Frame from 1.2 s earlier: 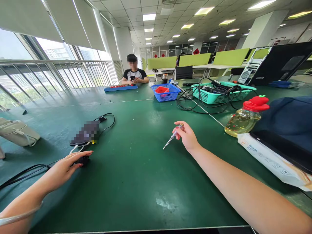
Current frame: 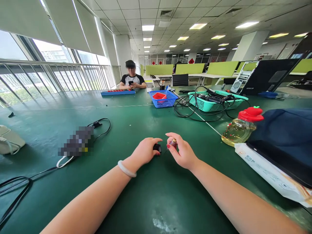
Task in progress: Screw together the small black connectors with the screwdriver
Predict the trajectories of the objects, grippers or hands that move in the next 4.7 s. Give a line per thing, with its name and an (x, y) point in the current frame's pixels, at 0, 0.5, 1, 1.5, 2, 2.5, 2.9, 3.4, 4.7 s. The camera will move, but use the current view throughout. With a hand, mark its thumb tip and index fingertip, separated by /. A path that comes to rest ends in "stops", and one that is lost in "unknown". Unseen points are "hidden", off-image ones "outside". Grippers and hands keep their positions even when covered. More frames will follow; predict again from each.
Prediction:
clear-handled screwdriver: (173, 142) (172, 145) (169, 158) (167, 163) (168, 165) (167, 165) (171, 145) (172, 140) (172, 141)
left hand: (158, 154)/(162, 142) (157, 154)/(156, 145) (158, 153)/(157, 145) (157, 152)/(157, 146) (157, 152)/(157, 145) (156, 152)/(156, 145) (157, 151)/(156, 145) (157, 152)/(158, 146) (157, 153)/(157, 147)
right hand: (169, 145)/(166, 136) (168, 140)/(171, 146) (162, 159)/(166, 161) (157, 167)/(164, 164) (157, 169)/(164, 166) (159, 164)/(164, 166) (165, 146)/(166, 147) (173, 134)/(172, 141) (169, 138)/(170, 141)

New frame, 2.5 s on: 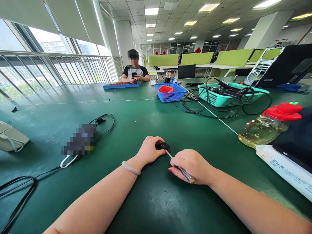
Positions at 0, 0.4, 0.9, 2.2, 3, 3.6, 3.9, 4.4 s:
clear-handled screwdriver: (181, 168) (184, 146) (185, 140) stops
right hand: (171, 167)/(176, 169) (177, 147)/(178, 148) (187, 133)/(184, 140) (181, 137)/(182, 141) (182, 136)/(182, 141) (182, 135)/(182, 140) (182, 135)/(181, 140) (188, 133)/(181, 142)

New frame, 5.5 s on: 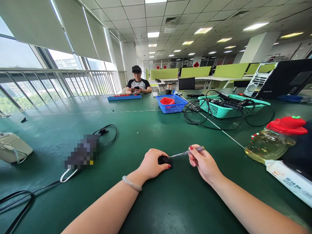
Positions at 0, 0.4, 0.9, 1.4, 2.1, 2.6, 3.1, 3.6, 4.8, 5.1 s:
right hand: (189, 146)/(190, 151) (192, 146)/(187, 150) (192, 146)/(186, 149) (189, 147)/(185, 150) (188, 147)/(189, 138) (190, 151)/(191, 140) (193, 150)/(195, 141) (189, 151)/(189, 144) (190, 147)/(191, 138) (190, 145)/(190, 136)

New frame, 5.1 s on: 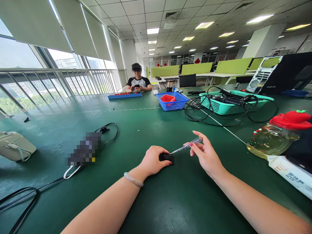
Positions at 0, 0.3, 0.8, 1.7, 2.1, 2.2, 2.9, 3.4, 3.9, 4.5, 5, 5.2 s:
right hand: (191, 142)/(192, 133) (190, 141)/(191, 135) (191, 141)/(192, 133) (193, 143)/(193, 135) (191, 142)/(193, 140) (191, 142)/(193, 141) (190, 142)/(191, 141) (190, 143)/(192, 141) (190, 142)/(191, 141) (190, 143)/(192, 140) (190, 143)/(192, 139) (190, 143)/(196, 133)

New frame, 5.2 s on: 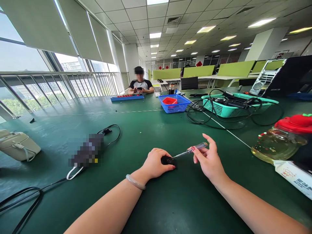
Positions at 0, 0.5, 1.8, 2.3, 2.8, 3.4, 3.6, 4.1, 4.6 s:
clear-handled screwdriver: (191, 150) (191, 151) (190, 150) (189, 151) (189, 151) (194, 153) (191, 154) (188, 171) (193, 153)
right hand: (192, 146)/(199, 136) (195, 147)/(198, 138) (194, 145)/(195, 138) (191, 145)/(193, 141) (192, 145)/(193, 142) (197, 145)/(199, 138) (192, 153)/(193, 141) (185, 169)/(182, 167) (191, 152)/(194, 145)

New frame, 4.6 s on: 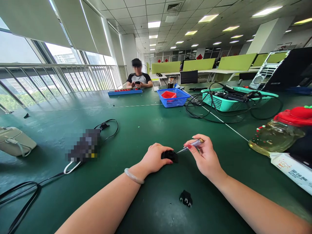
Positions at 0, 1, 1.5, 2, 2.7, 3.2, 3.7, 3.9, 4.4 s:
clear-handled screwdriver: (191, 146) (183, 158) (186, 148) (197, 143) (191, 147) (195, 147) (195, 147) (195, 148) (194, 149)
black connector insert with metal pins: (186, 198) (186, 198) (186, 198) (186, 198) (186, 198) (186, 188) (187, 180) (187, 176) (181, 170)
left hand: (172, 163)/(174, 151) (175, 164)/(174, 149) (172, 159)/(176, 148) (158, 148)/(166, 139) (164, 159)/(173, 150) (207, 195)/(189, 165) (195, 181)/(188, 158) (195, 186)/(192, 167) (187, 179)/(183, 166)
right hand: (189, 145)/(192, 138) (184, 159)/(181, 153) (185, 147)/(184, 140) (201, 138)/(203, 132) (192, 141)/(192, 134) (197, 138)/(198, 132) (195, 138)/(195, 133) stops

